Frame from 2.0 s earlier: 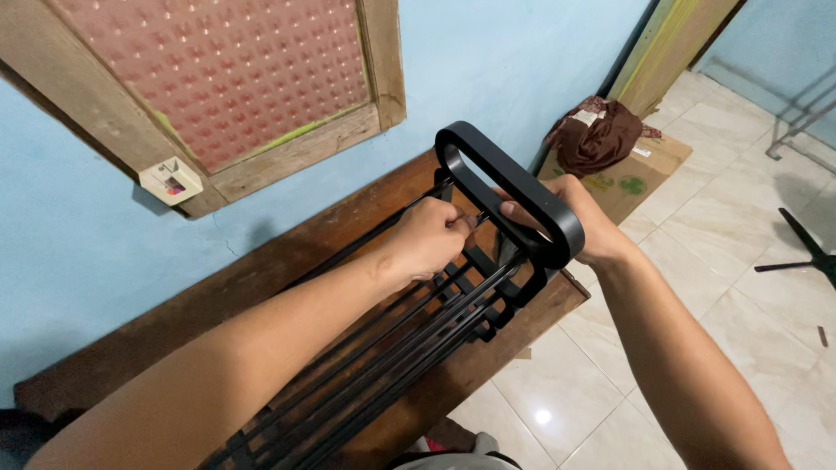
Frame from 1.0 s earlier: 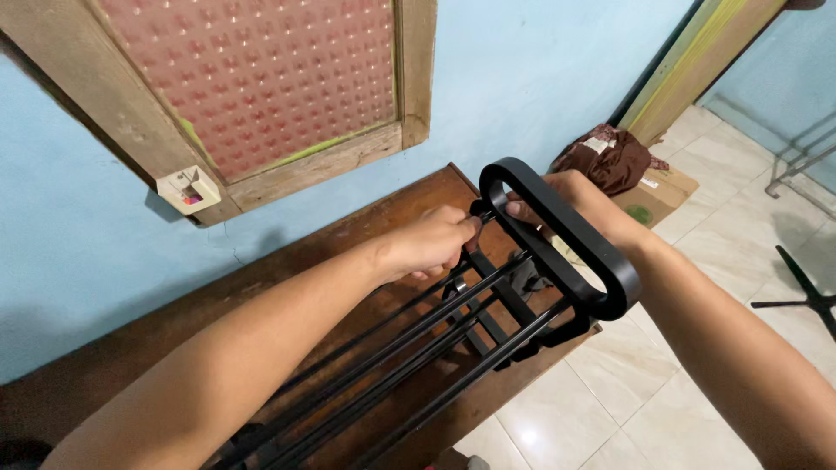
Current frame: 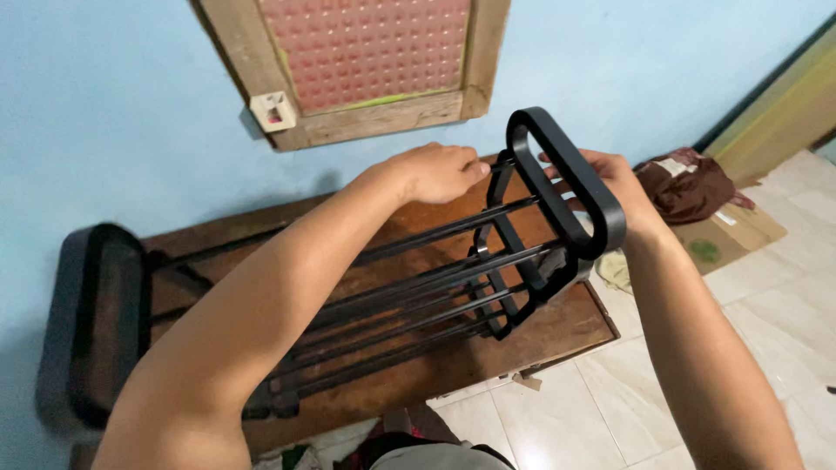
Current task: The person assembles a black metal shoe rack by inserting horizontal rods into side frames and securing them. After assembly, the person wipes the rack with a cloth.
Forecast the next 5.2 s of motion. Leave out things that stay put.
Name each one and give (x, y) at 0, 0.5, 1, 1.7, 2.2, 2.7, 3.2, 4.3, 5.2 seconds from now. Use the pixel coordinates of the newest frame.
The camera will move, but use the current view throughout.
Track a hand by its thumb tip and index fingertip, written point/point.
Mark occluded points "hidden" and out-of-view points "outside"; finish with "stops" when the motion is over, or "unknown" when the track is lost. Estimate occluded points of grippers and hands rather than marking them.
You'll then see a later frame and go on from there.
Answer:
black metal shoe rack: (366, 294) (374, 323) (333, 374) (314, 458) (342, 378) (347, 298) (341, 286) (338, 274) (355, 268)
left hand: (486, 169)/(466, 180) (280, 277)/(265, 245) (72, 381)/(20, 346) outside outside (250, 446)/(244, 430) (215, 394)/(245, 382) (209, 364)/(250, 356) (213, 370)/(255, 357)
right hand: (554, 169)/(542, 159) (592, 183)/(562, 168) (596, 250)/(571, 243) (563, 451)/(547, 399) (516, 418)/(515, 397) (481, 382)/(484, 367) (499, 312)/(484, 309) (478, 290)/(479, 310) (490, 299)/(478, 301)

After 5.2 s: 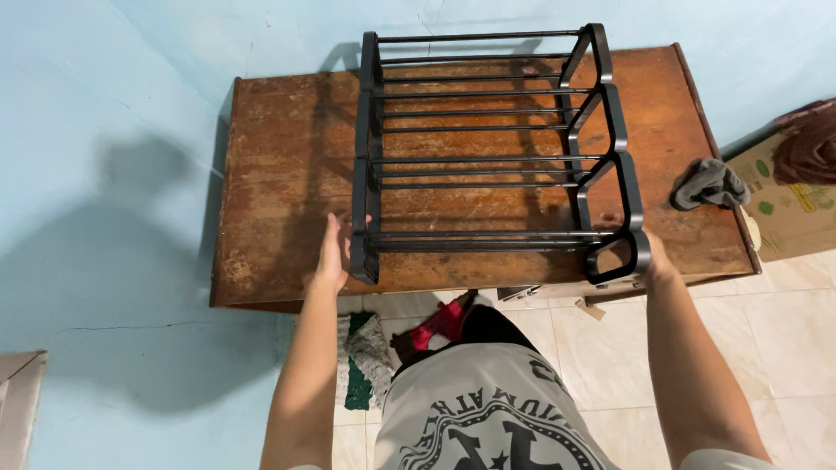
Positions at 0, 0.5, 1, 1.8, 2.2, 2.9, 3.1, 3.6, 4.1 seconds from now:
black metal shoe rack: (486, 146) (486, 155) (483, 153) (478, 144) (482, 154) (470, 156) (471, 157) (475, 135) (475, 152)
left hand: (332, 215)/(366, 215) (366, 236)/(378, 224) (356, 200)/(375, 209) (342, 205)/(345, 191) (350, 212)/(367, 203) (338, 241)/(363, 230) (344, 241)/(363, 226) (358, 218)/(355, 200) (529, 232)/(534, 224)
right hand: (623, 214)/(604, 214) (619, 227)/(608, 237) (642, 186)/(616, 199) (536, 212)/(541, 202) (396, 247)/(399, 238) (405, 248)/(404, 231) (415, 251)/(415, 234) (460, 228)/(462, 214) (615, 218)/(631, 195)

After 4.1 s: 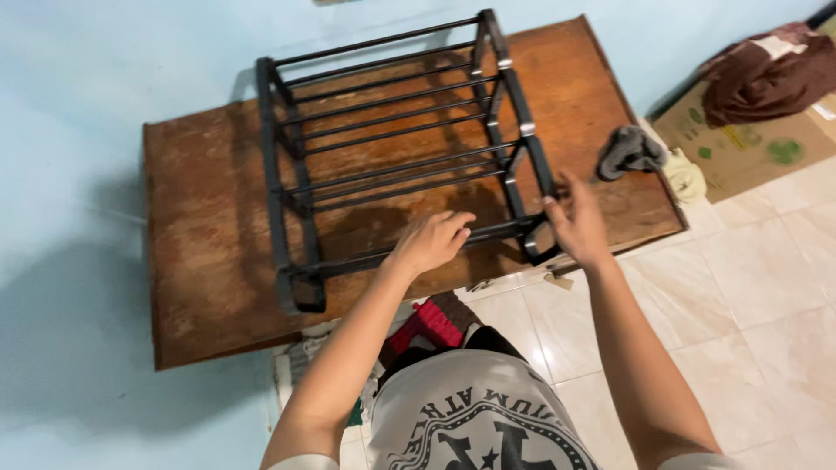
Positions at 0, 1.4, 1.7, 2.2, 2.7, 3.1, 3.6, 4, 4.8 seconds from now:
left hand: (466, 231)/(472, 220) (516, 226)/(511, 216) (515, 224)/(516, 219) (516, 226)/(515, 219) (509, 226)/(508, 216) (497, 229)/(491, 227) (482, 251)/(494, 236) (477, 236)/(482, 228) (466, 226)/(472, 222)
right hand: (548, 201)/(560, 175) (546, 201)/(530, 203) (545, 202)/(530, 203) (544, 203)/(531, 205) (542, 203)/(524, 207) (548, 205)/(518, 207) (553, 220)/(535, 220) (549, 232)/(536, 226) (533, 171)/(536, 153)

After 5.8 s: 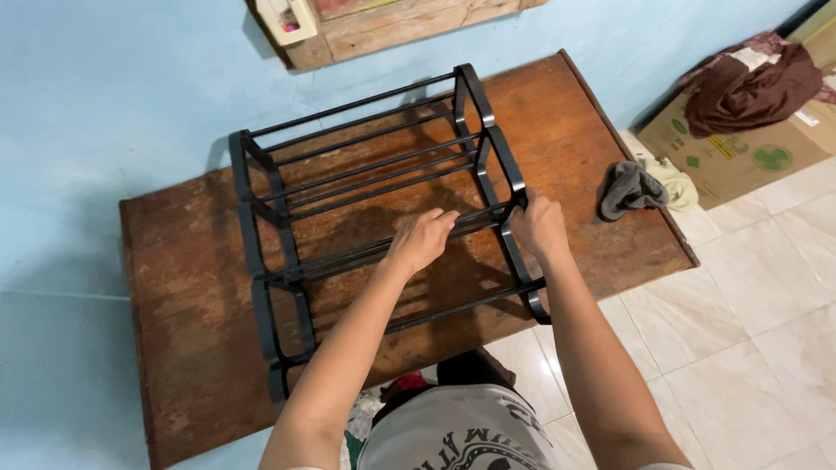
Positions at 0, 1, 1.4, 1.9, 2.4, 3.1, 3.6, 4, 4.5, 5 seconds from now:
black metal shoe rack: (383, 219) (381, 216) (389, 213) (403, 223) (408, 220) (392, 222) (415, 205) (417, 211) (395, 224) (391, 225)
left hand: (448, 225)/(455, 213) (339, 264)/(339, 250) (260, 290)/(245, 271) (262, 286)/(280, 283) (269, 287)/(279, 279) (270, 283)/(277, 269) (301, 295)/(300, 279) (298, 292)/(301, 274) (291, 295)/(263, 264) (371, 255)/(375, 239)
right hand: (518, 206)/(522, 198) (501, 208)/(505, 170) (373, 265)/(364, 251) (348, 277)/(328, 258) (353, 277)/(330, 261) (334, 297)/(338, 269) (373, 274)/(360, 265) (368, 286)/(360, 264) (370, 294)/(360, 276) (449, 242)/(440, 231)

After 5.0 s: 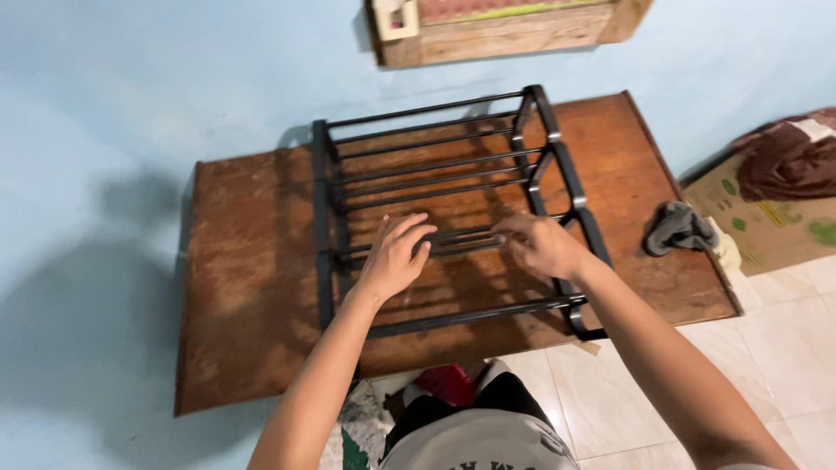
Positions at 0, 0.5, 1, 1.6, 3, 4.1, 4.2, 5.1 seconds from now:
black metal shoe rack: (448, 219) (448, 219) (438, 212) (443, 218) (449, 218) (446, 218) (447, 219) (489, 238)
left hand: (427, 241)/(432, 228) (506, 165)/(510, 146) (520, 154)/(521, 152) (525, 194)/(523, 188) (334, 248)/(318, 242) (326, 337)/(335, 324) (324, 339)/(338, 326) (258, 341)/(263, 296)
right hand: (505, 240)/(496, 229) (569, 155)/(572, 135) (555, 146)/(554, 140) (576, 185)/(565, 182) (577, 204)/(584, 207) (635, 288)/(597, 279) (639, 297)/(598, 282) (800, 286)/(735, 209)

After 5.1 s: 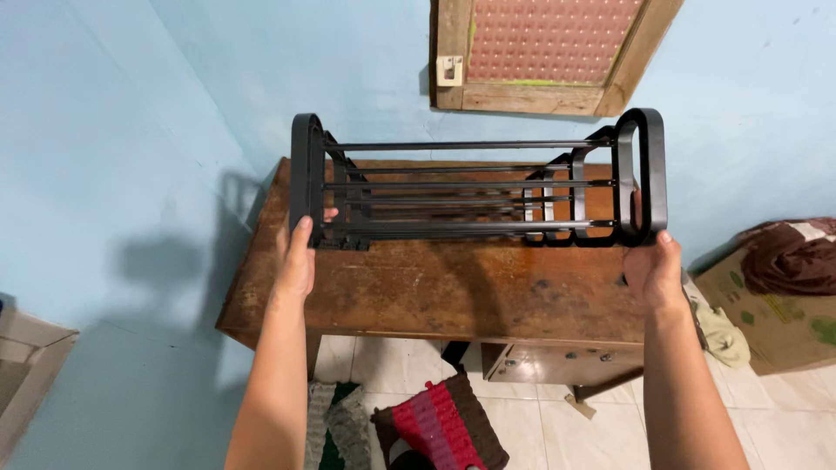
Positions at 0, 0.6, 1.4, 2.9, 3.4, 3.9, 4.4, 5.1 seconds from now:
black metal shoe rack: (470, 189) (469, 201) (467, 196) (448, 185) stops
gray cloth: (696, 320) (696, 320) (696, 320) (696, 320) (624, 270) (605, 291) (573, 297) (503, 216)
left hand: (307, 221)/(315, 202) (341, 173)/(322, 142) (358, 248)/(337, 228) (492, 315)/(498, 307) (619, 278)/(627, 265) (640, 293)/(629, 266) (591, 296)/(588, 279) (468, 226)/(473, 215)
right hand: (665, 232)/(639, 194) (631, 174)/(643, 153) (581, 240)/(591, 232) (585, 293)/(591, 282) (644, 284)/(662, 258) (634, 293)/(632, 280) (597, 300)/(604, 278) (483, 246)/(482, 211)

